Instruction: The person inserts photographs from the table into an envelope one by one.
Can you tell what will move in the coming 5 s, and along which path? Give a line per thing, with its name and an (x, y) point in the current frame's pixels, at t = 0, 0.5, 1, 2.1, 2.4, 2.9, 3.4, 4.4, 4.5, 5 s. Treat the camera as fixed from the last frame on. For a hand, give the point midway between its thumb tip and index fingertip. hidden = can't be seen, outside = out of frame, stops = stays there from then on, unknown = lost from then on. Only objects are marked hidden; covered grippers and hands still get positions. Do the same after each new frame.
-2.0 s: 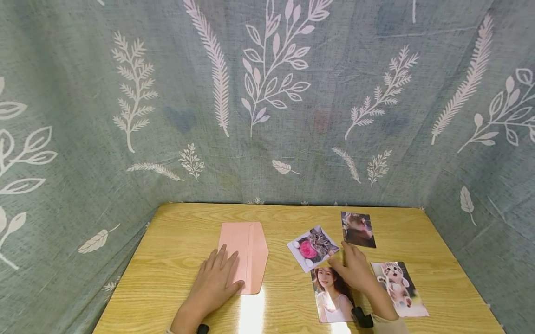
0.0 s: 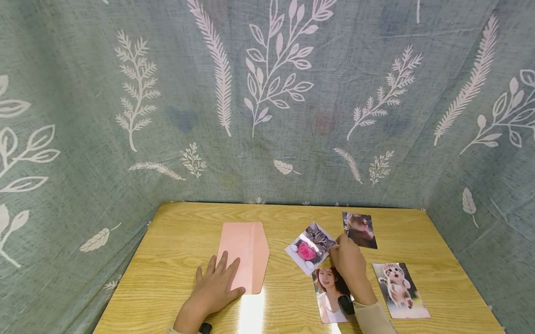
photo of gray cat with pink heart: (311, 248) (311, 246) (308, 241) (279, 235) (273, 237) (265, 245) (260, 249) (255, 253) stops
right hand: (329, 247) (329, 237) (327, 230) (293, 218) (286, 220) (276, 227) (269, 230) (258, 231) (258, 231) (253, 232)

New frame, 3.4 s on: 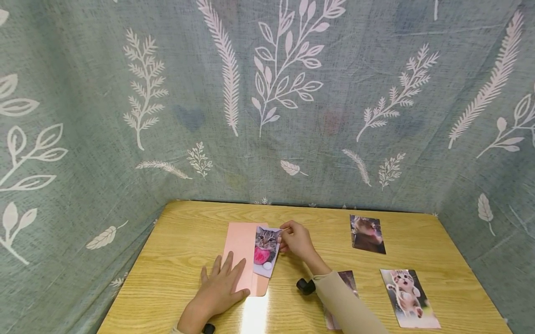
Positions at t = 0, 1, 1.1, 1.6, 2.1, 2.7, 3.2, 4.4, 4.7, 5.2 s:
photo of gray cat with pink heart: (265, 250) (260, 254) (260, 254) (258, 255) stops
right hand: (275, 231) (264, 233) (263, 233) (259, 234) (261, 232) (262, 237) (260, 237) (252, 236) (252, 236) (261, 234)

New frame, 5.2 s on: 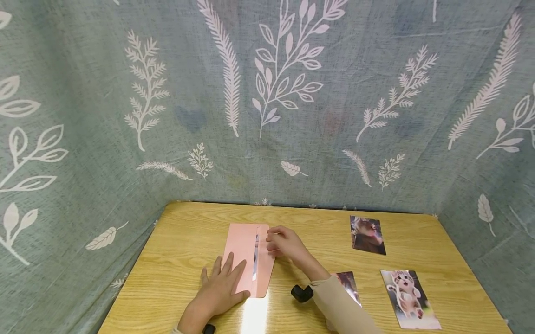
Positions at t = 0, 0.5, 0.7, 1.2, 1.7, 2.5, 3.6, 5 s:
photo of woman in white top: (349, 286) (349, 286) (349, 286) (349, 286) (349, 286) (346, 306) (338, 275) (293, 243)
right hand: (262, 234) (288, 235) (301, 238) (335, 255) (342, 275) (346, 281) (351, 257) (307, 227)

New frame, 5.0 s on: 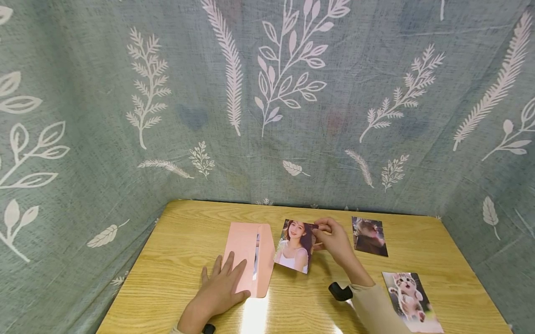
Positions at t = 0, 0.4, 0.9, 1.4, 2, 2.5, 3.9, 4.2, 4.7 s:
photo of woman in white top: (295, 246) (284, 244) (276, 247) (272, 249) (268, 250) (267, 250) (263, 253) stops
right hand: (308, 228) (295, 225) (286, 227) (281, 230) (277, 231) (276, 231) (264, 233) (264, 233) (266, 237)

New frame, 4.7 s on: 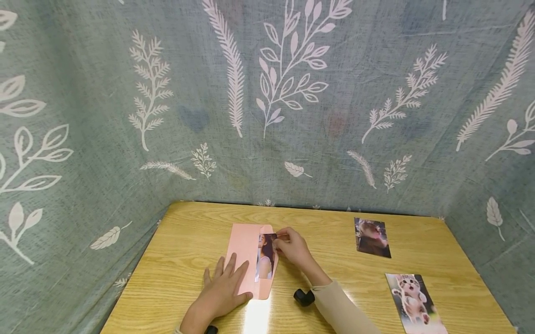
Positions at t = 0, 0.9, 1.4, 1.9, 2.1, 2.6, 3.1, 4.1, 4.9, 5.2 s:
right hand: (269, 238) (272, 245) (269, 244) (266, 243) (264, 243) (260, 244) (256, 243) (254, 246) (287, 240) (310, 239)

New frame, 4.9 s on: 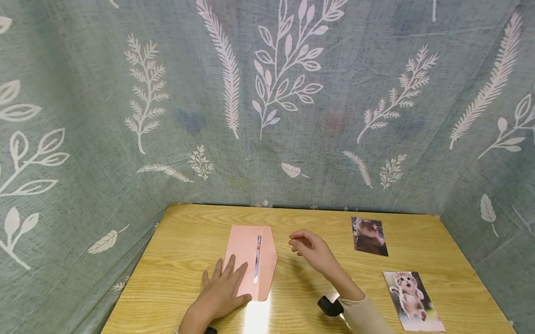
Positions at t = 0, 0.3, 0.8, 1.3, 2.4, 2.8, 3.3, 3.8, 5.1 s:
photo of pale kitten with raised paws: (413, 301) (413, 301) (413, 301) (413, 301) (413, 301) (413, 302) (409, 303) (403, 299) (341, 263)
right hand: (284, 240) (308, 239) (342, 245) (374, 258) (410, 281) (410, 282) (412, 277) (407, 272) (354, 243)

